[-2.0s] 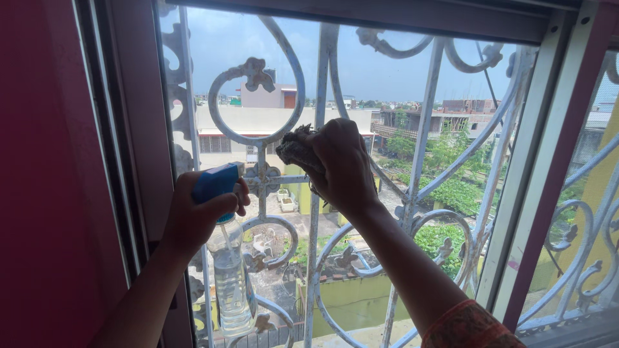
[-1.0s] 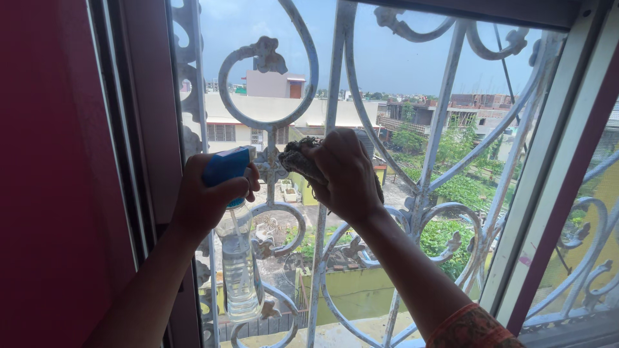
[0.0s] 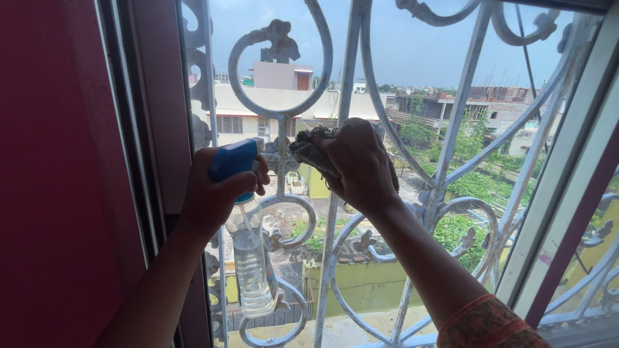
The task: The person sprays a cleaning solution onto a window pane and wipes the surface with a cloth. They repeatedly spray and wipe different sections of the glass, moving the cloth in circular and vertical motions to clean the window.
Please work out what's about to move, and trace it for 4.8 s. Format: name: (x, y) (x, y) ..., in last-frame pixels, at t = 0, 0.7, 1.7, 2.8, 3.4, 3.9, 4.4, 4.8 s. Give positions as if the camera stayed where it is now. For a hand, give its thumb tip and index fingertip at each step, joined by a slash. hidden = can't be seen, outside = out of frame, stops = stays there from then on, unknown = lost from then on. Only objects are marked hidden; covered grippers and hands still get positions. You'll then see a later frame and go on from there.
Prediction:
clear spray bottle with blue head: (246, 229) (248, 243) (250, 245) (249, 265) (247, 266) (245, 266) (238, 270) (239, 273)
grey cleaning cloth: (315, 150) (301, 229) (296, 239) (306, 249) (302, 214) (302, 212) (299, 190) (295, 216)
left hand: (255, 180)/(261, 171) (254, 198)/(261, 189) (256, 200)/(263, 192) (256, 223)/(263, 212) (255, 228)/(261, 217) (256, 227)/(263, 213) (258, 233)/(262, 223) (260, 231)/(264, 220)
right hand: (320, 164)/(322, 145) (298, 235)/(305, 229) (297, 246)/(293, 238) (307, 254)/(303, 244) (299, 227)/(299, 207) (294, 224)/(296, 205) (293, 204)/(294, 181) (290, 228)/(289, 206)

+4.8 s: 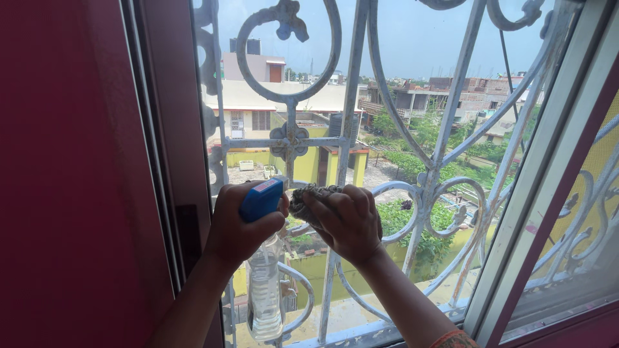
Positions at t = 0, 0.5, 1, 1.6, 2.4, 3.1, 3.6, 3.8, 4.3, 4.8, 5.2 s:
clear spray bottle with blue head: (263, 261) (265, 259) (268, 260) (267, 273) (268, 279) stops
grey cleaning cloth: (311, 202) (322, 191) (316, 198) (323, 180) (316, 264) (319, 229) (318, 224) (316, 214) (312, 264) (313, 224) (313, 273)
left hand: (281, 219)/(283, 208) (278, 216)/(282, 206) (278, 219)/(281, 208) (275, 234)/(280, 222) (276, 240)/(280, 229) stops
right hand: (306, 215)/(307, 193) (316, 204)/(313, 192) (309, 210)/(313, 190) (315, 198)/(318, 176) (311, 277)/(309, 269) (313, 241)/(314, 223) (316, 236)/(311, 220) (312, 229)/(311, 210) (312, 274)/(302, 262) (307, 237)/(308, 217) (308, 283)/(305, 269)

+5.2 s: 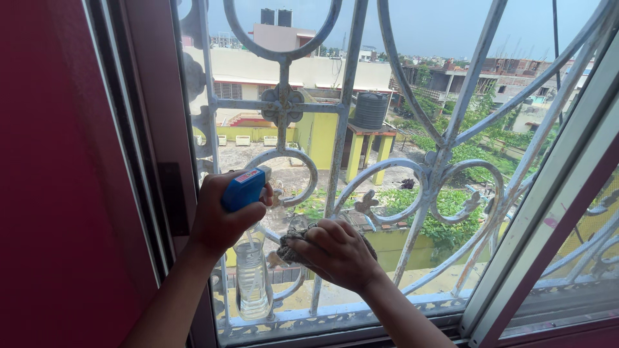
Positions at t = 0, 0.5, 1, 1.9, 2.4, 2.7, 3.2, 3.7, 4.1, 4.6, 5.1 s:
clear spray bottle with blue head: (250, 246) (249, 244) (249, 246) (248, 246) (249, 246) (249, 245) (247, 269) stops
grey cleaning cloth: (301, 246) (292, 203) (302, 250) (303, 236) (309, 178) (310, 194) (310, 217) (310, 246) (307, 206) (299, 266) (298, 182)
left hand: (261, 209)/(267, 200) (260, 210)/(267, 197) (261, 209)/(267, 198) (259, 209)/(267, 196) (260, 210)/(267, 197) (257, 212)/(266, 200) (259, 239)/(266, 226) (259, 237)/(266, 223) (259, 240)/(266, 226) stops
right hand: (296, 255)/(292, 240) (283, 214)/(281, 194) (302, 257)/(293, 253) (298, 248)/(294, 234) (307, 191)/(306, 173) (308, 205)/(306, 187) (305, 227)/(304, 212) (307, 259)/(298, 250) (302, 218)/(303, 200) (298, 279)/(289, 262) (295, 193)/(297, 173)

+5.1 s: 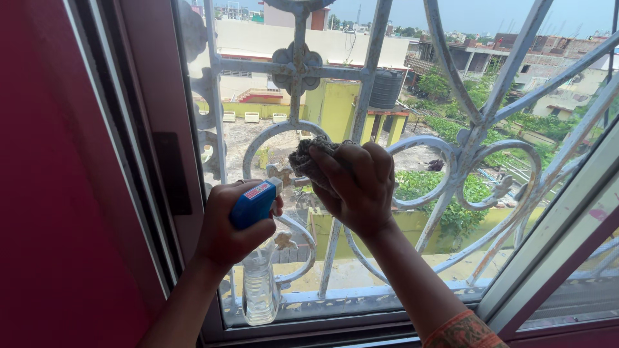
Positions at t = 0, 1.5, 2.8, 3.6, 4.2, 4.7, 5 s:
clear spray bottle with blue head: (257, 254) (260, 256) (250, 267) stops
grey cleaning cloth: (313, 159) (310, 191) (311, 191) (304, 249) (305, 282) (311, 230) (310, 242)
left hand: (269, 225)/(276, 210) (274, 224)/(280, 210) (263, 236)/(272, 221) (265, 243)/(273, 223) (272, 239)/(275, 224) (269, 242)/(274, 222) (267, 244)/(273, 222)
right hand: (309, 172)/(314, 149) (310, 199)/(310, 182) (314, 197)/(312, 180) (299, 254)/(300, 246) (305, 288)/(297, 276) (307, 234)/(311, 220) (307, 249)/(309, 237)

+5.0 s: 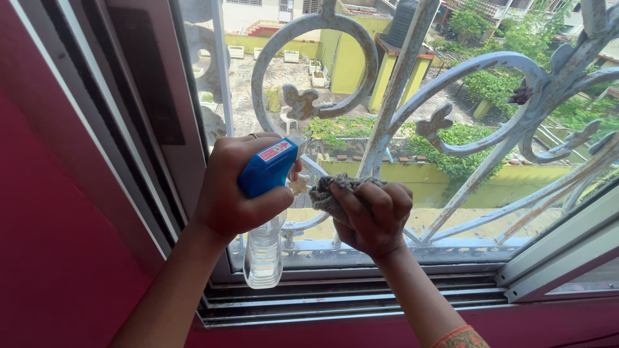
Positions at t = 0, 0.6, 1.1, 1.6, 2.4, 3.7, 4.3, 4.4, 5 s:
clear spray bottle with blue head: (265, 220) (264, 222) (267, 221) (270, 227) (272, 236) (267, 266) stops
grey cleaning cloth: (335, 194) (321, 243) (327, 185) (320, 224) (328, 192) (313, 246) (323, 195) (320, 202) (316, 240)
left hand: (285, 195)/(292, 168) (287, 195)/(292, 168) (284, 196)/(292, 170) (288, 202)/(294, 172) (289, 212)/(291, 188) (284, 238)/(270, 217) (285, 233)/(270, 215) stops
right hand: (329, 202)/(333, 188) (324, 247)/(314, 235) (319, 192)/(326, 178) (314, 231)/(312, 220) (320, 200)/(324, 182) (311, 253)/(304, 245) (320, 200)/(322, 187) (317, 209)/(319, 197) (314, 252)/(307, 240)

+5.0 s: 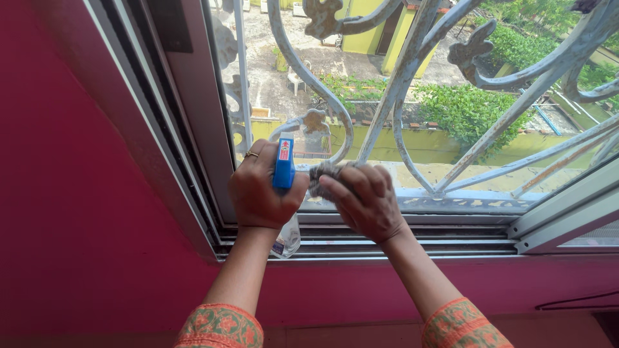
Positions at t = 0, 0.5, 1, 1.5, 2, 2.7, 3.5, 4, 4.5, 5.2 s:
clear spray bottle with blue head: (284, 201) (284, 200) (284, 200) (285, 201) (285, 200) (284, 200) (285, 199) (282, 199) (303, 140) outside
grey cleaning cloth: (331, 181) (329, 171) (335, 201) (337, 185) (334, 173) (326, 201) (324, 202) (357, 151) outside hidden
left hand: (301, 170)/(286, 155) (300, 173)/(285, 158) (301, 172)/(287, 154) (300, 171)/(282, 152) (299, 170)/(283, 156) (300, 171)/(282, 155) (300, 172)/(285, 156) (296, 164)/(279, 155) (305, 42)/(299, 60) unknown
right hand: (328, 194)/(321, 180) (337, 180)/(325, 169) (338, 210)/(318, 201) (344, 195)/(330, 184) (345, 181)/(333, 171) (336, 212)/(329, 196) (325, 210)/(316, 206) (371, 168)/(358, 146) outside unknown

